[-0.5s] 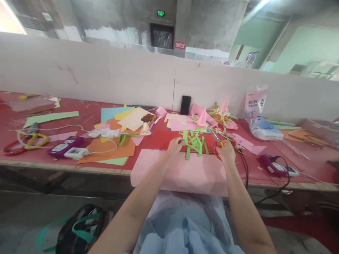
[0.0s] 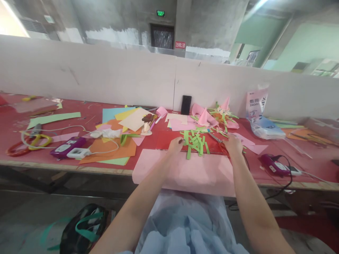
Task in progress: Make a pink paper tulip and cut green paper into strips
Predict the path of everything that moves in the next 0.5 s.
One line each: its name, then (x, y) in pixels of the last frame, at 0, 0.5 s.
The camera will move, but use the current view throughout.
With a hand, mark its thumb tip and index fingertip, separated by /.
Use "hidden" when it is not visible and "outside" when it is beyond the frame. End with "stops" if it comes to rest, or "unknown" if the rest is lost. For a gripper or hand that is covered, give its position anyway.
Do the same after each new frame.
right hand: (203, 140)/(204, 136) (176, 137)/(174, 139)

